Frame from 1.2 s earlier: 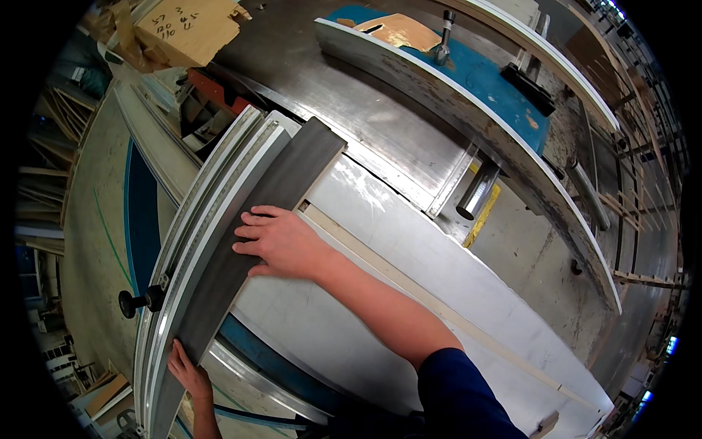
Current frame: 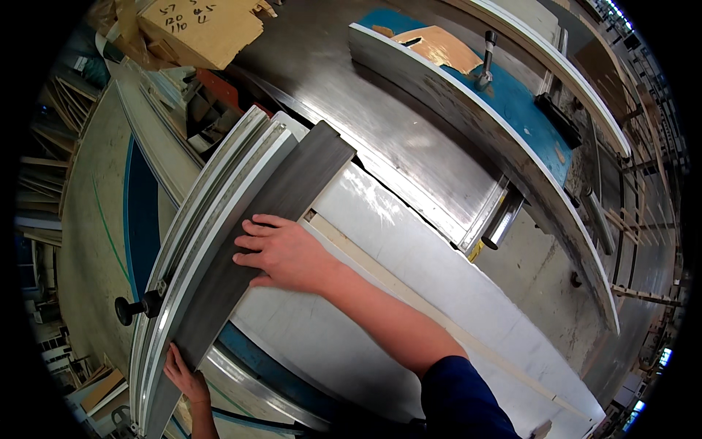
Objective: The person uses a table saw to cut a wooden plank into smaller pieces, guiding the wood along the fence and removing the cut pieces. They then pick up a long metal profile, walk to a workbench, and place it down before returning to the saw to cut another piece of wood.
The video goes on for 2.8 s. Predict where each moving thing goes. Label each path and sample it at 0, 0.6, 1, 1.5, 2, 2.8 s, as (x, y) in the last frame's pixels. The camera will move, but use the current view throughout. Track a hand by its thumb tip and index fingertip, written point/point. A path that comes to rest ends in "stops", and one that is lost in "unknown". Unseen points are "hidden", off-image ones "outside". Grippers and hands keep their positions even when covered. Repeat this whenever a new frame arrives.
long dark wooden plank: (228, 272) (212, 258) (203, 250) (199, 242) (188, 232) (175, 218)
metal sliding saw table with crosscut fence: (367, 280) (348, 269) (337, 258) (330, 255) (317, 243) (302, 228)
left hand: (184, 366)/(172, 343) (178, 349)/(161, 328) (209, 296)/(180, 263) (215, 252)/(194, 224) (204, 240)/(186, 214) (193, 224)/(175, 201)
right hand: (258, 285)/(240, 259) (238, 266)/(220, 241) (230, 259)/(214, 235) (222, 250)/(208, 227) (211, 239)/(198, 215) (199, 221)/(187, 199)

